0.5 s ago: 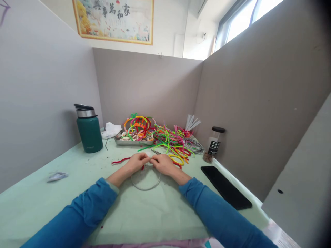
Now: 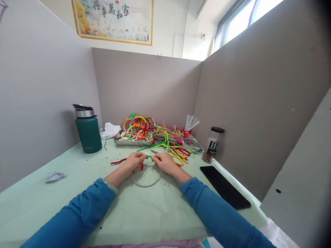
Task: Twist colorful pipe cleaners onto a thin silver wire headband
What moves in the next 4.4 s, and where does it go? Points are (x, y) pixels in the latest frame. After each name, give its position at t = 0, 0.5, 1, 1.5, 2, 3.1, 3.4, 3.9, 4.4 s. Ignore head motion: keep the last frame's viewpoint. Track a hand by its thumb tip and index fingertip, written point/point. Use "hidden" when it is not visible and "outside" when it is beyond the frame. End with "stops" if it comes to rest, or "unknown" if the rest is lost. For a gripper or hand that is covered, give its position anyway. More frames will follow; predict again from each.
silver wire headband with green-wrapped end: (146, 172) (147, 177) (148, 179) stops
lime green pipe cleaner: (163, 144) (165, 144) (164, 129) (153, 134) (163, 141) (168, 163) (168, 160) (164, 158) (156, 155)
left hand: (149, 155)/(147, 159) (151, 160)/(148, 164) (151, 161)/(150, 165) (151, 157)/(151, 160) (154, 164)/(152, 167) (148, 159)/(146, 163) (145, 157)/(144, 161) (143, 156)/(138, 163) (140, 146)/(137, 153)
right hand: (154, 156)/(154, 161) (168, 150)/(166, 149) (163, 140)/(159, 138) (152, 148)/(152, 147) (165, 140)/(165, 141) (154, 158)/(153, 160) (157, 155)/(157, 158) (159, 156)/(157, 158) (158, 157)/(157, 160)

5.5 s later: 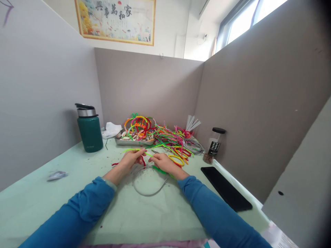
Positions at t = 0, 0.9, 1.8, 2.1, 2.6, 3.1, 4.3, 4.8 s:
lime green pipe cleaner: (147, 154) (131, 141) (131, 143) (128, 136) (136, 136) (133, 135) (156, 153) (157, 157)
left hand: (146, 150)/(147, 154) (142, 146)/(138, 154) (149, 151)/(148, 154) (148, 151)/(147, 155) (150, 154)/(148, 159) (143, 147)/(144, 149) (155, 157)/(154, 163) (157, 162)/(155, 166)
right hand: (151, 159)/(150, 163) (154, 155)/(154, 159) (150, 158)/(149, 157) (151, 156)/(150, 157) (151, 156)/(152, 160) (151, 158)/(153, 162) (160, 146)/(159, 150) (163, 146)/(163, 151)

